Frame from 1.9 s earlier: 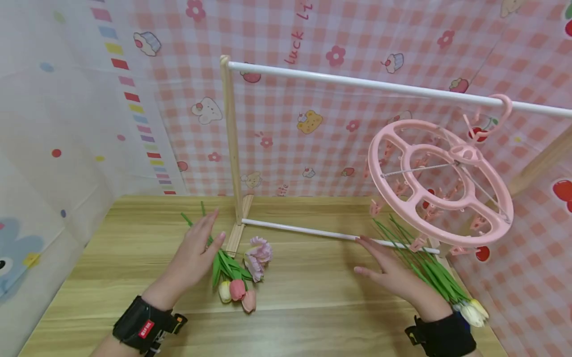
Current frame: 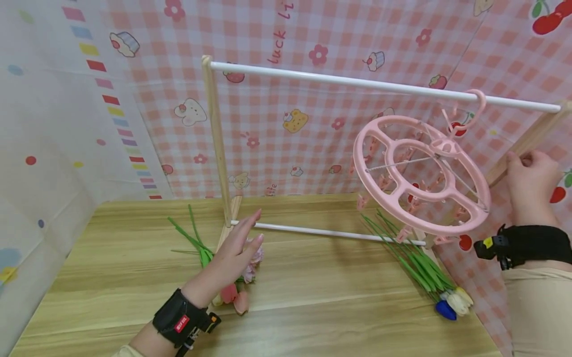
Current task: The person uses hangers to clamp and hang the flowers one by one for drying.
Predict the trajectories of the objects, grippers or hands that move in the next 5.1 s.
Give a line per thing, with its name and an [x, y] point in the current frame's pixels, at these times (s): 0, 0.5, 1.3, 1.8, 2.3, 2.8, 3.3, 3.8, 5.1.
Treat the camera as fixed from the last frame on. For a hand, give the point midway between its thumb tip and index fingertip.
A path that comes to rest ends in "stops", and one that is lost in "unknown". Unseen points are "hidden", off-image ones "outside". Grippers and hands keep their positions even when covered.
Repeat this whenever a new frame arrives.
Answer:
pink round clip hanger: [420, 172] [420, 172] [420, 172] [421, 172] [420, 171] [414, 168] [407, 169] [394, 166] [364, 163]
left hand: [262, 220] [287, 212] [349, 179] [362, 174] [370, 180] [370, 180] [355, 178] [342, 177] [309, 175]

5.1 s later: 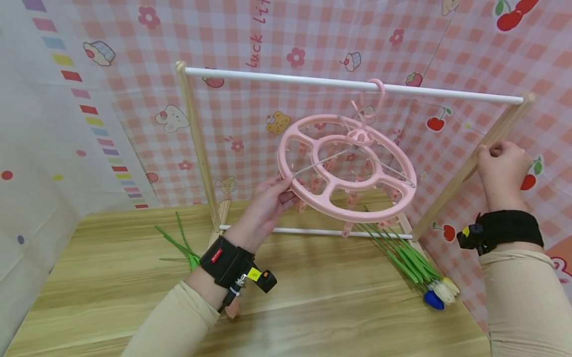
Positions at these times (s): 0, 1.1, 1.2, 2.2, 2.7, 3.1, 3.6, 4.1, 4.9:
left hand: [292, 176] [285, 175] [283, 175] [214, 212] [184, 233] [178, 240] [184, 243] [186, 242] [183, 221]

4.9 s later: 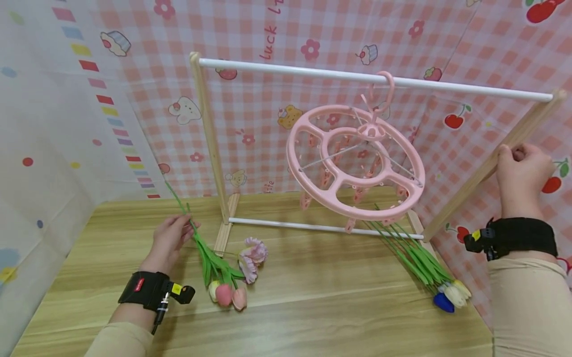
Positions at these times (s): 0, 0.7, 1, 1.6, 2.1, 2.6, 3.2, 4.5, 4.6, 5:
deep pink tulip: [201, 245] [201, 231] [208, 225] [223, 220] [226, 224] [232, 224] [243, 233] [270, 245] stops
left hand: [194, 213] [206, 201] [208, 197] [215, 194] [226, 201] [229, 203] [238, 211] [258, 223] stops
right hand: [493, 144] [494, 145] [495, 145] [492, 146] [490, 146] [487, 169] [338, 242] [315, 212] [314, 212] [307, 211]

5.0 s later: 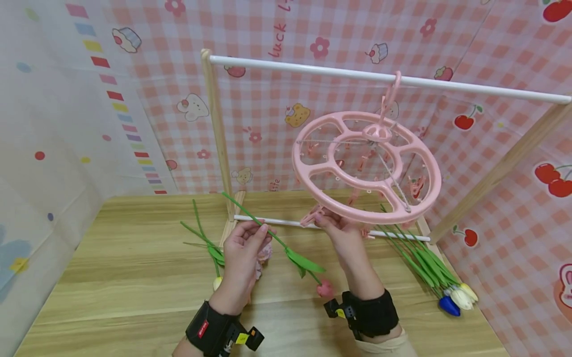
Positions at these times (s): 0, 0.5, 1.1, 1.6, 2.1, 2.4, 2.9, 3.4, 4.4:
pink round clip hanger: [366, 161] [358, 160] [359, 161] [352, 161] [352, 161] [353, 161] [350, 159] [355, 158] [361, 154]
deep pink tulip: [282, 243] [283, 240] [283, 233] [283, 226] [284, 226] [283, 224] [283, 222] [283, 213] [305, 205]
left hand: [265, 222] [266, 222] [268, 218] [268, 213] [270, 210] [267, 208] [266, 205] [259, 206] [250, 212]
right hand: [313, 210] [307, 209] [307, 209] [302, 209] [301, 210] [302, 210] [301, 209] [302, 209] [318, 218]

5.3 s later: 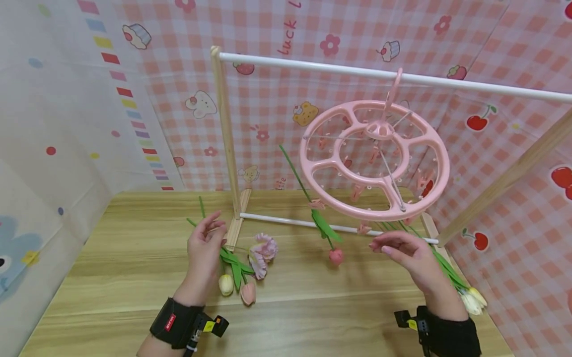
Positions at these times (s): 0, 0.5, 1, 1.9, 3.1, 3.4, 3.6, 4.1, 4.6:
lilac ruffled flower: [260, 254] [260, 254] [260, 254] [260, 254] [260, 254] [272, 254] [273, 254] [265, 251] [266, 248]
left hand: [223, 217] [205, 230] [194, 240] [197, 244] [222, 240] [223, 242] [223, 239] [219, 228] [211, 222]
right hand: [373, 241] [432, 209] [492, 186] [493, 173] stops

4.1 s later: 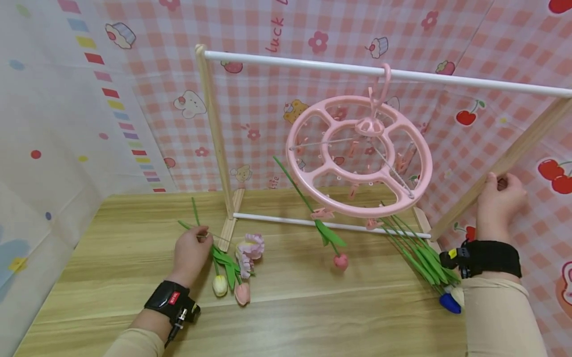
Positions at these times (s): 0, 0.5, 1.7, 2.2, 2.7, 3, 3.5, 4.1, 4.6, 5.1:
lilac ruffled flower: [248, 252] [246, 248] [246, 241] [250, 242] [255, 246] [259, 248] [271, 251] [280, 261] [287, 263] [302, 261]
left hand: [212, 229] [204, 223] [202, 219] [205, 217] [210, 216] [213, 217] [222, 218] [240, 224] [248, 225] [265, 222]
right hand: [482, 171] [481, 171] [481, 170] [467, 183] [379, 210] [375, 212] [374, 221] [362, 228] [343, 230] [317, 226]

